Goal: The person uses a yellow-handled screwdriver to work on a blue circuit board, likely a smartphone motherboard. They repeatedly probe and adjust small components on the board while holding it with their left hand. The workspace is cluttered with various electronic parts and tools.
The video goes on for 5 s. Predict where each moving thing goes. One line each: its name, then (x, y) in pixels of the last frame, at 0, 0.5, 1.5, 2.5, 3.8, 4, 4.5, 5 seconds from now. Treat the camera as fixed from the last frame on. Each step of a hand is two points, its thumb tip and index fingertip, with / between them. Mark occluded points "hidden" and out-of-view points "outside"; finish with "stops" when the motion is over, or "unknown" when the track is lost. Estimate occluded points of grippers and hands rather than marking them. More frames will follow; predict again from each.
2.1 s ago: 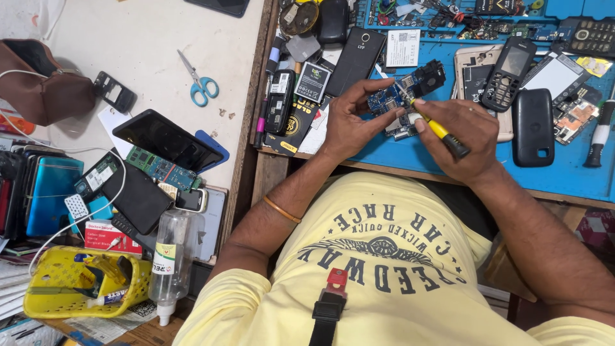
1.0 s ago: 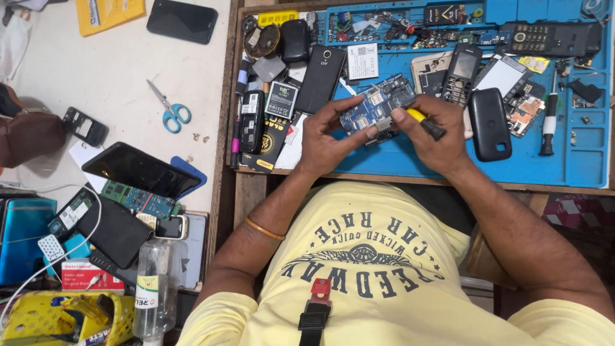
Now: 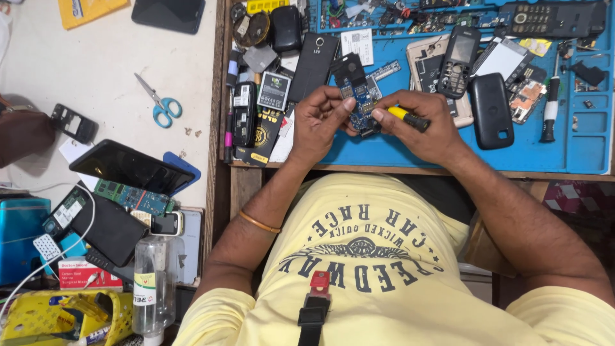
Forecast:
yellow-handled screwdriver: (400, 113) (399, 116) (399, 121) (403, 121) (391, 130) (414, 109) (391, 96) (383, 102)
narrow blue circuit board with black speaker: (357, 93) (358, 95) (360, 101) (368, 119) (340, 98) (332, 101) (310, 71) (315, 73)
wide blue motherboard with narrow arm: (373, 86) (373, 86) (373, 86) (373, 86) (373, 86) (373, 86) (373, 86) (351, 105)
left hand: (349, 104)/(351, 100) (350, 103)/(352, 100) (351, 109)/(355, 103) (353, 113)/(360, 109) (325, 87)/(337, 90) (320, 86)/(328, 93) (307, 78)/(294, 54) (313, 76)/(294, 55)
right hand: (378, 116)/(376, 113) (377, 116)/(376, 116) (376, 123)/(377, 115) (380, 121)/(380, 120) (367, 133)/(369, 131) (393, 104)/(387, 99) (359, 141)/(382, 97) (362, 137)/(371, 95)

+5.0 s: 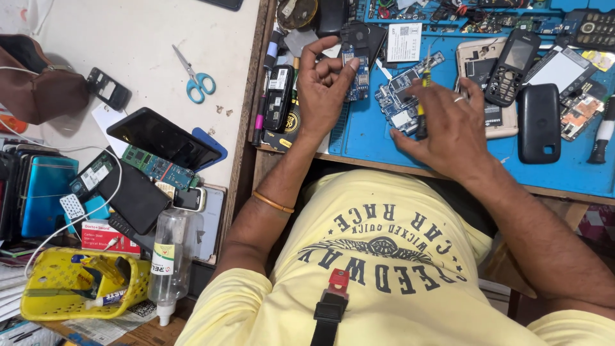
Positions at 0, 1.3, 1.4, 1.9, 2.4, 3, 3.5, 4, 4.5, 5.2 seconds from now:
yellow-handled screwdriver: (423, 99) (479, 87) (470, 86) (453, 107) (446, 117) (461, 110) (460, 110) (459, 113) (454, 116) (454, 117)
wide blue motherboard with narrow arm: (404, 96) (402, 98) (402, 105) (401, 114) (403, 108) (416, 90) (415, 88) (414, 93) (412, 97) (410, 96)
left hand: (353, 65)/(336, 40) (381, 91)/(392, 79) (385, 95)/(396, 83) (390, 101)/(391, 89) (388, 95)/(393, 79) (387, 93)/(395, 88) (383, 93)/(395, 89) (366, 80)/(383, 79) (366, 82)/(379, 77) (364, 77)/(376, 77)
right hand: (395, 134)/(411, 90) (423, 117)/(451, 87) (432, 109)/(451, 83) (431, 112)/(435, 116) (424, 117)/(430, 128) (438, 104)/(436, 115) (437, 104)/(436, 116) (436, 107)/(437, 122) (430, 111)/(432, 122) (429, 111)/(429, 121)

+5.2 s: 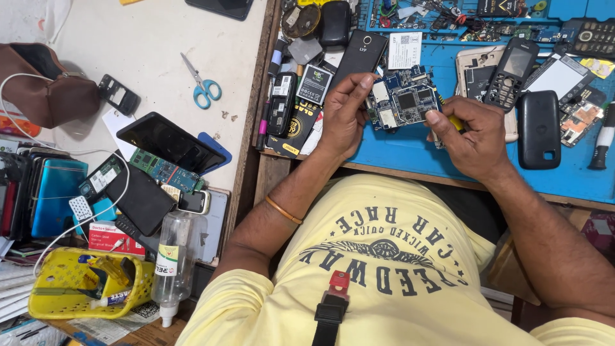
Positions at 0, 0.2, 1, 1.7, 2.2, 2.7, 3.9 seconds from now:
yellow-handled screwdriver: (455, 121) (454, 120) (457, 120) (466, 116) (467, 115) (478, 103) (479, 123)
wide blue motherboard with narrow arm: (404, 97) (404, 97) (405, 97) (414, 89) (416, 87) (406, 69) (411, 77)
left hand: (366, 82)/(377, 81) (366, 83)/(377, 83) (366, 82)/(375, 90) (371, 85)/(384, 93) (378, 88)/(389, 98) (377, 87)/(385, 88) (387, 96)/(392, 88)
right hand: (430, 115)/(430, 124) (430, 114)/(431, 125) (432, 115)/(433, 126) (443, 109)/(441, 121) (446, 105)/(444, 121) (458, 89)/(448, 93) (449, 118)/(447, 109)

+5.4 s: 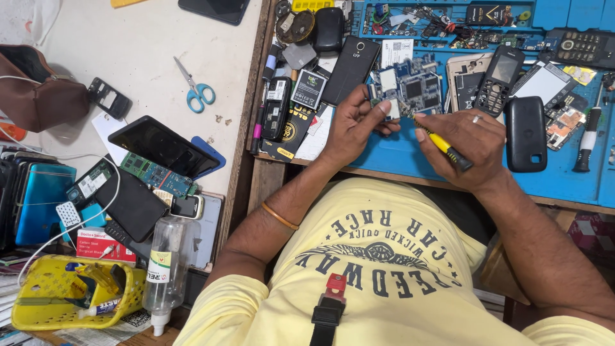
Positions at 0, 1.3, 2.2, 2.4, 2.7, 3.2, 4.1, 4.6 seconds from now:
yellow-handled screwdriver: (438, 141) (429, 146) (439, 135) (435, 141) (427, 151) (441, 139) (427, 146) (435, 142)
wide blue motherboard with narrow arm: (407, 87) (400, 84) (404, 88) (402, 85) (393, 78) (402, 92) (390, 79) (386, 81)
left hand: (384, 106)/(387, 100) (374, 96)/(381, 90) (380, 100)/(386, 92) (376, 99)/(383, 92) (370, 93)/(374, 86) (380, 105)/(385, 95) (370, 92)/(372, 84) (375, 94)/(376, 86)
right hand: (421, 129)/(421, 118) (413, 132)/(412, 121) (421, 122)/(422, 109) (418, 127)/(418, 116) (410, 136)/(408, 130) (422, 123)/(422, 111) (411, 132)/(410, 123) (420, 131)/(418, 122)

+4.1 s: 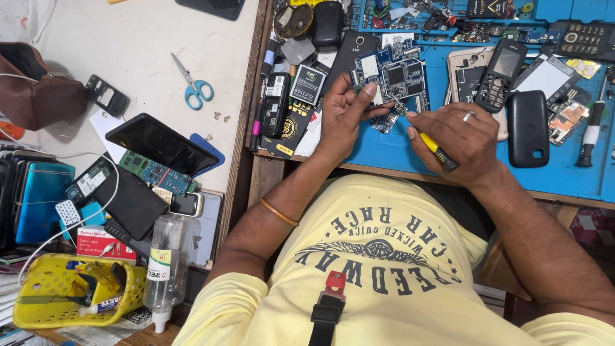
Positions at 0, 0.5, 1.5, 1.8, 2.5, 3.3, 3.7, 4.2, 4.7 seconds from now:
yellow-handled screwdriver: (428, 141) (436, 138) (426, 139) (427, 141) (438, 139) (440, 132) (445, 128) (442, 132) (439, 136)
wide blue motherboard with narrow arm: (390, 73) (386, 75) (378, 74) (374, 74) (387, 81) (386, 79) (395, 93) (391, 88) (385, 84)
left hand: (370, 86)/(372, 78) (375, 88)/(377, 80) (371, 88)/(372, 75) (366, 87)/(367, 74) (378, 94)/(375, 77) (376, 93)/(375, 73) (386, 103)/(388, 87) (381, 98)/(381, 83) (376, 92)/(376, 78)
right hand: (411, 127)/(410, 118) (420, 126)/(419, 117) (409, 125)/(408, 115) (413, 125)/(412, 116) (418, 123)/(418, 115) (422, 117)/(422, 107) (425, 114)/(425, 104) (425, 117)/(424, 108) (420, 123)/(421, 113)

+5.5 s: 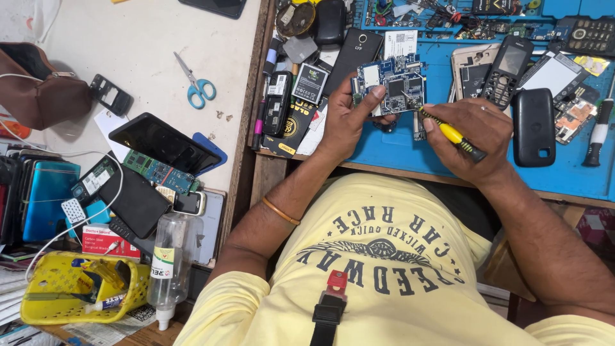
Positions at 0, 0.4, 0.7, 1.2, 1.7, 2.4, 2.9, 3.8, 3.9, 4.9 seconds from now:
yellow-handled screwdriver: (450, 133) (455, 127) (451, 129) (437, 139) (454, 130) (470, 121) (475, 118) (482, 113) (472, 119) (466, 124)
wide blue motherboard with narrow arm: (390, 86) (391, 89) (390, 89) (389, 87) (397, 93) (404, 97) (406, 98) (405, 99) (404, 98) (388, 87)
left hand: (379, 89)/(382, 78) (379, 93)/(383, 79) (380, 92)/(384, 80) (378, 92)/(381, 80) (387, 100)/(390, 89) (393, 107)/(397, 92) (394, 108)/(398, 93) (394, 109)/(398, 95) (392, 108)/(396, 93) (377, 90)/(381, 81)
right hand: (430, 119)/(429, 108) (432, 113)/(433, 104) (428, 116)/(430, 108) (416, 129)/(415, 118) (434, 116)/(433, 105) (441, 111)/(441, 104) (450, 105)/(447, 99) (454, 101)/(449, 101) (445, 108)/(442, 102) (439, 113)/(439, 107)

